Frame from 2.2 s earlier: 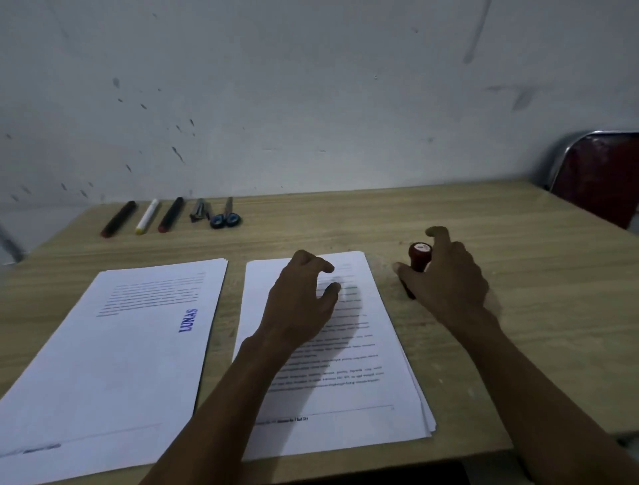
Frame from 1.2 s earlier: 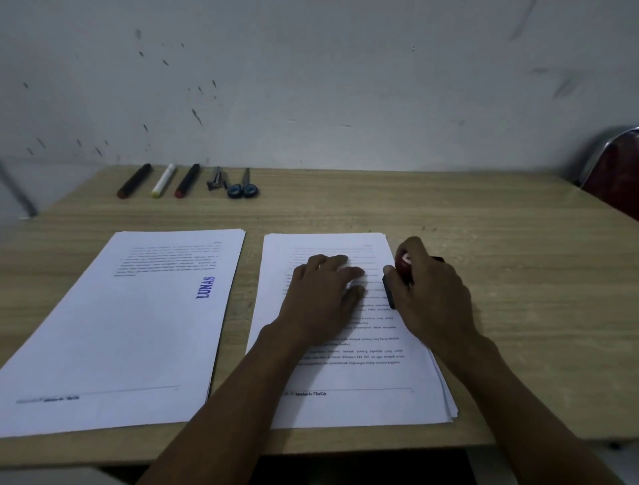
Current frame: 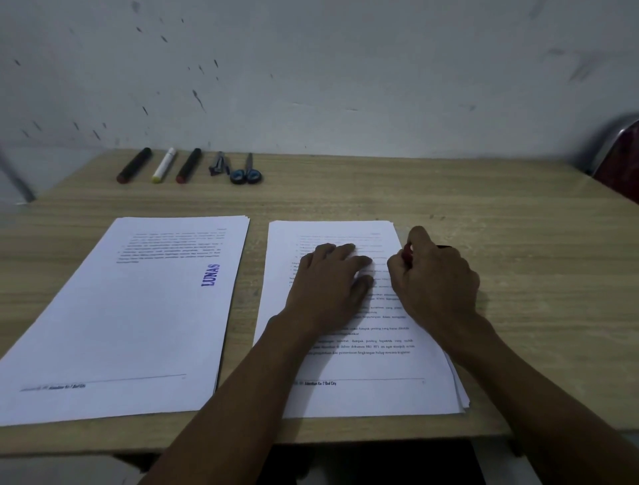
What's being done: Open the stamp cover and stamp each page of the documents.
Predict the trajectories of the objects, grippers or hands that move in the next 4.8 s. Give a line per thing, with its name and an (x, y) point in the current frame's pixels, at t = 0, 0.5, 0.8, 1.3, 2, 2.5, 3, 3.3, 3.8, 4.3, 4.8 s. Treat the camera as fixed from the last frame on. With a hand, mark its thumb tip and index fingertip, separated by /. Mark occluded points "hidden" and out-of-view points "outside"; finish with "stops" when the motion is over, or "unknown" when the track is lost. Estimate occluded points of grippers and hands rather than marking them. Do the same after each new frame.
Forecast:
rubber stamp with red handle and black base: (410, 262) (415, 263) (451, 249) (466, 245) (457, 239) stops
white page with dense paragraphs: (349, 311) (349, 311) (349, 311) (349, 311) (349, 311) (349, 311) (347, 310) (349, 302) (353, 293) (312, 243) (162, 284)
left hand: (369, 274)/(368, 254) (369, 273)/(369, 254) (366, 275)/(368, 257) (367, 275)/(369, 257) (367, 275)/(369, 256) (366, 276)/(368, 257) (369, 275)/(369, 256) (361, 255)/(354, 233) (318, 238)/(299, 212) (241, 217)/(240, 224) (107, 248)/(86, 263)
right hand: (400, 251)/(409, 242) (398, 250)/(410, 245) (437, 238)/(450, 229) (449, 233)/(469, 223) (439, 231)/(462, 218) (418, 272)/(438, 276) (403, 300)/(417, 285) (412, 288)/(416, 292) (431, 277)/(427, 276) (404, 230)/(398, 244) (228, 263)/(246, 280)

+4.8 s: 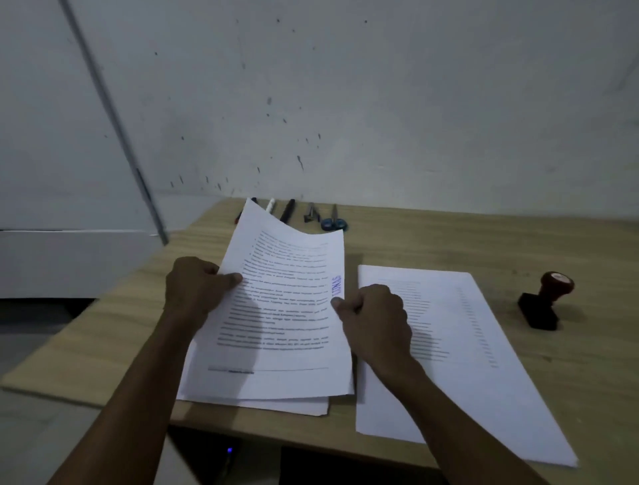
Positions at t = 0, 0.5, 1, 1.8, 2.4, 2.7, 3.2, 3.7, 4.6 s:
rubber stamp with red handle and black base: (545, 300) (545, 300) (545, 300) (545, 300) (541, 288) (523, 319) (519, 330) (507, 332) (507, 336)
white page with dense paragraphs: (281, 307) (267, 322) stops
left hand: (242, 275)/(227, 284) (233, 289)/(213, 280) (240, 272)/(218, 259) (453, 293)/(448, 281) (448, 300)/(441, 287) (455, 315)/(447, 302) stops
right hand: (334, 295)/(346, 311) (315, 306)/(332, 309) (322, 303)/(338, 298) (532, 298)/(573, 274) (525, 278)/(546, 275) (502, 307)/(515, 300) (498, 321)/(507, 315) (496, 327)/(508, 323) (505, 317)/(512, 325)

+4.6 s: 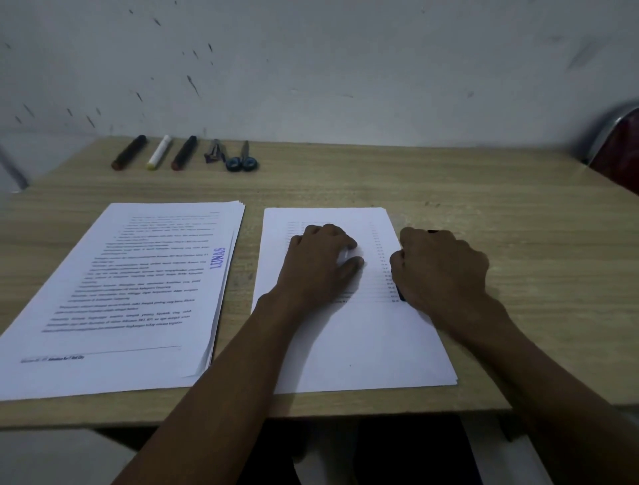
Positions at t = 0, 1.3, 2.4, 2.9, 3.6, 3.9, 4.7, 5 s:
rubber stamp with red handle and black base: (409, 270) (464, 226) (446, 225) stops
white page with a contents list: (338, 291) (338, 291) (338, 291) (344, 293) (291, 238) (186, 275) (153, 290) (149, 291)
left hand: (361, 256)/(356, 242) (362, 258)/(357, 243) (362, 261)/(354, 239) (368, 271)/(354, 240) (227, 202)/(225, 200) (131, 226)/(110, 222) (92, 242)/(61, 225) (83, 235)/(73, 217)
right hand: (411, 250)/(416, 258) (450, 214)/(462, 209) (402, 274)/(421, 271) (398, 272)/(406, 273) (365, 230)/(365, 228) (253, 254)/(269, 233) (196, 272)/(216, 257) (180, 279)/(202, 258)

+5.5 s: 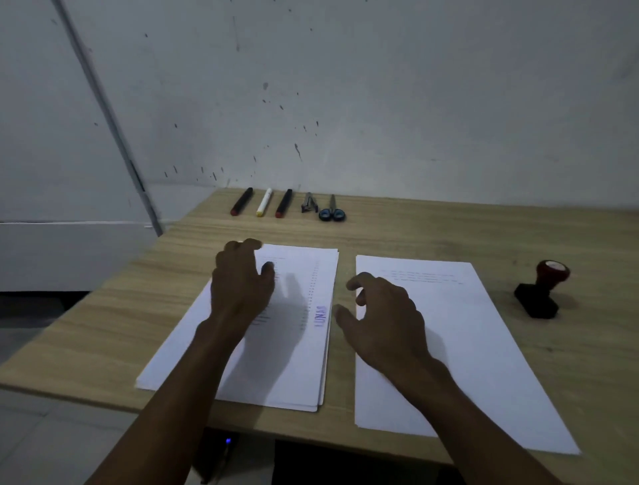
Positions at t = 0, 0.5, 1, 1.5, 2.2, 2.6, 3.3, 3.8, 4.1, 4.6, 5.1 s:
rubber stamp with red handle and black base: (541, 290) (541, 290) (546, 284) (502, 268) (475, 282) (493, 292) (495, 292) (487, 290) (516, 272) (568, 288) (548, 282)
left hand: (268, 261)/(257, 241) (421, 282)/(421, 270) (431, 277)/(431, 267) (425, 270)/(424, 259) (418, 290)/(416, 279) stops
right hand: (330, 303)/(346, 280) (503, 295)/(522, 280) (537, 277)/(561, 270) (493, 259)/(505, 256) (465, 273)/(475, 271) (464, 276)/(477, 273) (466, 276)/(480, 275) (466, 279)/(476, 271) (501, 268)/(519, 258) (552, 277)/(570, 269) (533, 277)/(544, 263)

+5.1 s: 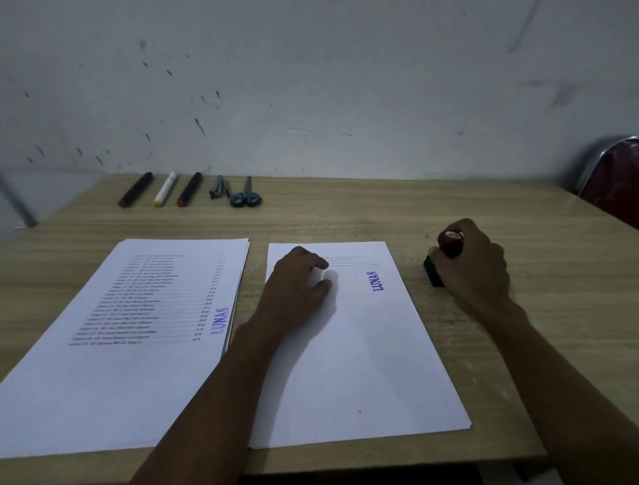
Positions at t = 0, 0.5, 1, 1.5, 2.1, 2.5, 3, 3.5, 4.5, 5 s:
mostly blank white page with a few lines: (343, 331) (343, 331) (345, 328) (354, 328) (325, 262) (204, 313) (151, 332) stops
left hand: (324, 279)/(325, 265) (324, 280)/(325, 268) (324, 280)/(325, 266) (309, 252)/(309, 239) (254, 234)/(261, 237) (142, 268)/(111, 295) (93, 287)/(77, 287) (94, 281)/(68, 265) (339, 281)/(334, 267) (333, 282)/(331, 271)
right hand: (433, 250)/(443, 236) (394, 301)/(416, 302) (399, 304)/(406, 304) (412, 296)/(419, 297) (409, 233)/(403, 247) (275, 283)/(284, 301) (214, 301)/(231, 296) (206, 301)/(226, 285) (439, 259)/(481, 248) (435, 243)/(462, 239)

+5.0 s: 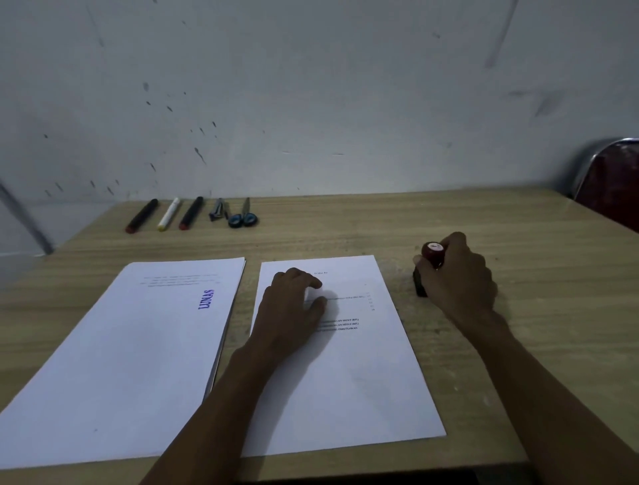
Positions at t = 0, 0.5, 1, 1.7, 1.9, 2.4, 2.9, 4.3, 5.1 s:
rubber stamp with red handle and black base: (429, 264) (391, 297) (382, 304) (383, 306) (384, 306) (384, 305) (384, 306) (431, 265) (433, 263)
right hand: (418, 254)/(444, 249) (378, 292)/(386, 291) (373, 301)/(382, 301) (366, 301)/(378, 303) (366, 303)/(378, 305) (366, 303)/(377, 303) (365, 305)/(377, 303) (416, 259)/(433, 246) (419, 274)/(442, 240)

